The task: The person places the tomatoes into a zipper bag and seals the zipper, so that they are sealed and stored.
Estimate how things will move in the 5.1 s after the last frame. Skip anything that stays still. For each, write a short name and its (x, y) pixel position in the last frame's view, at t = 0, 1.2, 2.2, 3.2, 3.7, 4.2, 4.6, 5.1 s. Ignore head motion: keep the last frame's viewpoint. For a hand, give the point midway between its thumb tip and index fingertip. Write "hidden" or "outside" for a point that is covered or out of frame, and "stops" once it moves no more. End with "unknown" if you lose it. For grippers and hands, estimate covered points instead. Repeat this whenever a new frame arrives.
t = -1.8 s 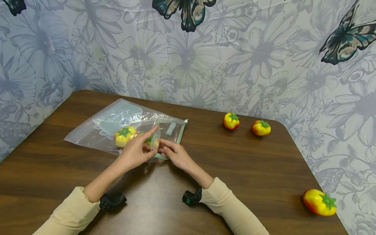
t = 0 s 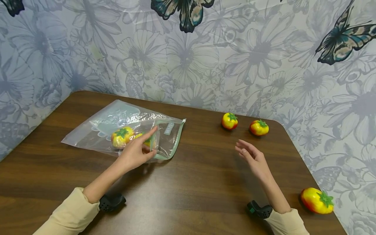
yellow-red tomato: (317, 201) (317, 201) (316, 201) (312, 197) (300, 187) (279, 171) (252, 161) (220, 148)
right hand: (241, 145) (337, 169) (318, 190) (313, 192) (302, 182) (280, 168) (253, 159) (220, 147)

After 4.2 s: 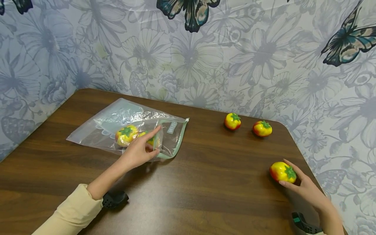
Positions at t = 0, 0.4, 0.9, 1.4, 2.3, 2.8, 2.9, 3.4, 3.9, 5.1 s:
yellow-red tomato: (127, 136) (127, 136) (127, 136) (127, 136) (127, 136) (127, 136) (127, 136) (127, 136) (127, 138) (121, 140)
yellow-red tomato: (283, 173) (256, 162) (224, 149) (199, 138) (174, 135) (172, 136) (172, 136) (172, 136) (169, 135) (152, 128)
right hand: (283, 170) (256, 160) (223, 147) (197, 136) (172, 134) (170, 134) (170, 134) (176, 136) (174, 135) (162, 134)

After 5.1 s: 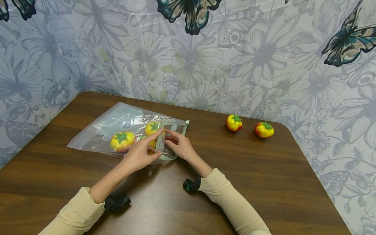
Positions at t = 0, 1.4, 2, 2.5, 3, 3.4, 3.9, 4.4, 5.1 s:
yellow-red tomato: (234, 123) (234, 123) (234, 123) (234, 123) (234, 122) (234, 122) (235, 122) (234, 123) (226, 125)
right hand: (164, 136) (208, 125) (240, 117) (240, 119) (239, 122) (238, 123) (238, 123) (238, 124) (229, 126)

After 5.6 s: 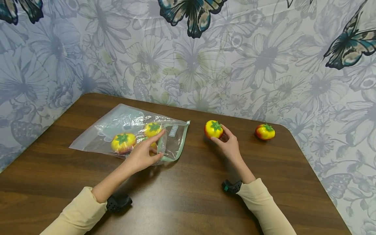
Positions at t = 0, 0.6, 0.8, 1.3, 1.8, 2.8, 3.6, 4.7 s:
yellow-red tomato: (124, 143) (124, 143) (124, 143) (124, 143) (124, 143) (124, 143) (121, 142) (111, 140)
yellow-red tomato: (147, 146) (147, 146) (147, 146) (147, 146) (147, 146) (147, 146) (140, 147) (130, 146)
yellow-red tomato: (153, 131) (153, 131) (153, 131) (153, 131) (153, 131) (153, 131) (144, 129) (138, 127)
yellow-red tomato: (214, 129) (195, 133) (189, 134) (177, 138) (175, 141) (172, 141) (162, 140) (153, 138)
right hand: (216, 131) (198, 134) (192, 135) (180, 139) (177, 142) (180, 143) (169, 143) (163, 146)

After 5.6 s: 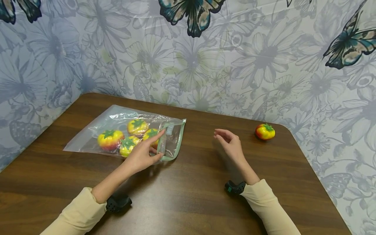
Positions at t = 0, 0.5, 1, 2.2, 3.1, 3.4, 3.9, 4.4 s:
yellow-red tomato: (265, 132) (265, 132) (265, 132) (266, 133) (244, 128) (232, 125) (211, 125) (190, 131)
right hand: (216, 133) (255, 127) (270, 128) (270, 131) (247, 126) (234, 124) (212, 123) (191, 130)

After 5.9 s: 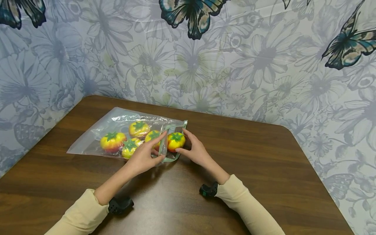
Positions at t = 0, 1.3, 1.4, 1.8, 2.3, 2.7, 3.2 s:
yellow-red tomato: (113, 142) (108, 140) (107, 140) (102, 140) stops
yellow-red tomato: (133, 148) (128, 148) (127, 148) (122, 148) stops
yellow-red tomato: (139, 129) (134, 127) (133, 127) (128, 125) stops
yellow-red tomato: (154, 139) (148, 136) (147, 136) (142, 135) stops
yellow-red tomato: (176, 142) (170, 140) (168, 140) (162, 142) (154, 144) stops
right hand: (179, 140) (174, 140) (173, 140) (168, 142) (165, 145) (170, 144) (174, 166)

